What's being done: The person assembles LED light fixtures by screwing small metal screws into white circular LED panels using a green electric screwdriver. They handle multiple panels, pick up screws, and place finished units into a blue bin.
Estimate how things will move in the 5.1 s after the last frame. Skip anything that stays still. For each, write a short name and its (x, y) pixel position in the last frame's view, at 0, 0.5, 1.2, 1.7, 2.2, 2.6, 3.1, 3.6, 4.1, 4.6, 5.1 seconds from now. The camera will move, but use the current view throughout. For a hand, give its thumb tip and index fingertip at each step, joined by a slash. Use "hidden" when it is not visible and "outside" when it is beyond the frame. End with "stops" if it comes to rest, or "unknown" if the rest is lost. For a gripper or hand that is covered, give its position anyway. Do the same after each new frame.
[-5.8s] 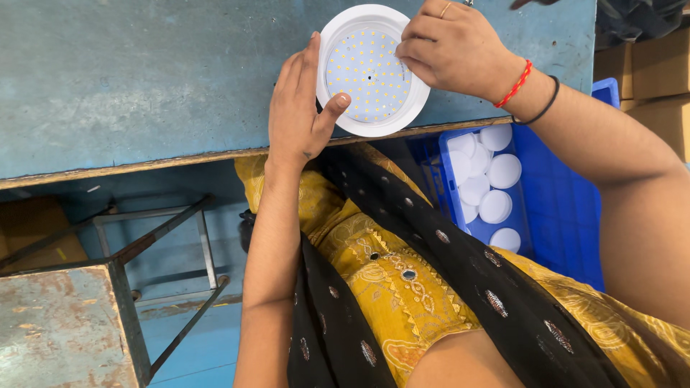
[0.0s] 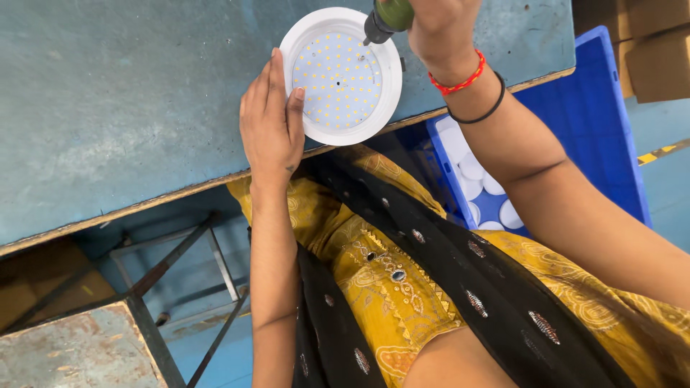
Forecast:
small metal screw: (362, 57) (362, 57) (362, 55) (393, 49) (423, 43) (445, 38) stops
left hand: (299, 89)/(274, 52) (297, 86)/(272, 49) (301, 85)/(275, 48) (302, 83)/(279, 47) (322, 73)/(280, 44) (329, 93)/(291, 64) (328, 92)/(291, 67) (327, 88)/(292, 68) (331, 91)/(291, 67) (332, 90)/(293, 66) (328, 77)/(293, 62)

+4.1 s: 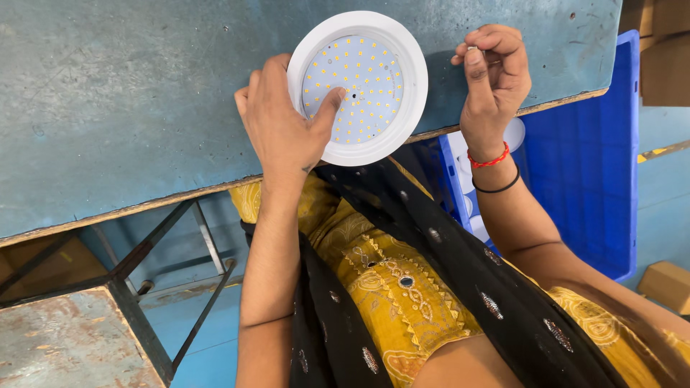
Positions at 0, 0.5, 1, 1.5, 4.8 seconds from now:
white circular LED panel: (357, 88) (358, 89) (358, 88) (356, 87) (339, 82)
small metal screw: (472, 47) (471, 48) (469, 48) (398, 57) (381, 73)
left hand: (340, 93)/(297, 63) (342, 93)/(299, 62) (340, 81)/(301, 59) (311, 69)/(288, 37) (281, 66)/(274, 40)
right hand: (473, 51)/(475, 45) (474, 51)/(477, 46) (470, 51)/(473, 46) (406, 60)/(410, 53) unknown

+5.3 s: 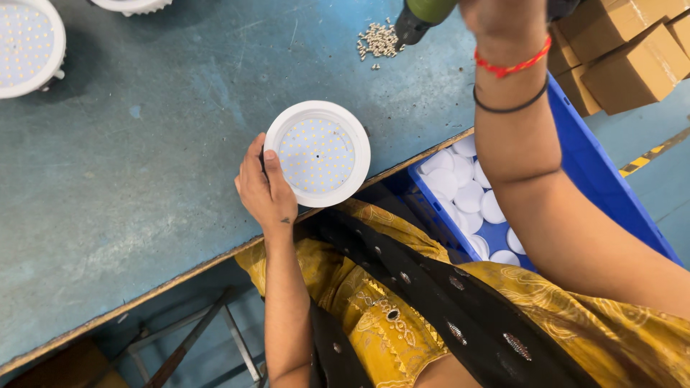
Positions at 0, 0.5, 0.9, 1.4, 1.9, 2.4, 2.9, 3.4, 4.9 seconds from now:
green electric screwdriver: hidden (398, 74) (393, 78) (389, 78) (386, 80) (377, 83) (375, 85) (373, 88) hidden
left hand: (270, 151)/(263, 136) (276, 149)/(268, 133) (278, 147)/(270, 131) (279, 146)/(270, 131) (282, 145)/(271, 130) (298, 145)/(270, 131) (301, 146)/(270, 133) (309, 152)/(269, 133) (314, 159)/(270, 136)

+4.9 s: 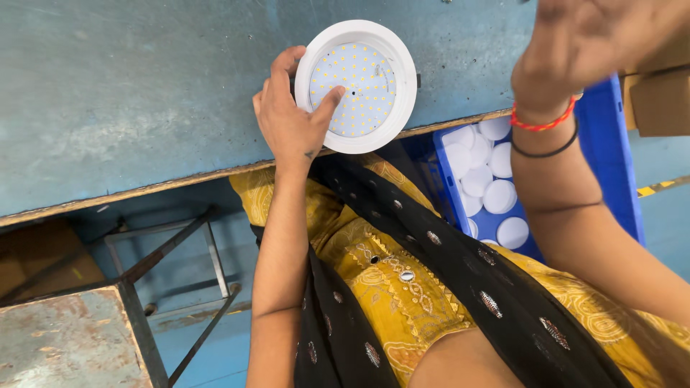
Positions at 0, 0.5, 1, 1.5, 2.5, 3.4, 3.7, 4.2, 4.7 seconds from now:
small metal screw: (377, 72) hidden hidden hidden (429, 66) stops
left hand: (341, 92)/(300, 50) (336, 78)/(302, 54) (315, 69)/(296, 54) (327, 86)/(297, 64) (329, 91)/(300, 69) (328, 91)/(300, 75) (329, 88)/(300, 65) (347, 72)/(323, 43) (344, 69)/(321, 45)
right hand: (536, 7)/outside (383, 77)/(384, 67) (381, 67)/(384, 62) (375, 66)/(381, 61) (431, 69)/(431, 62) stops

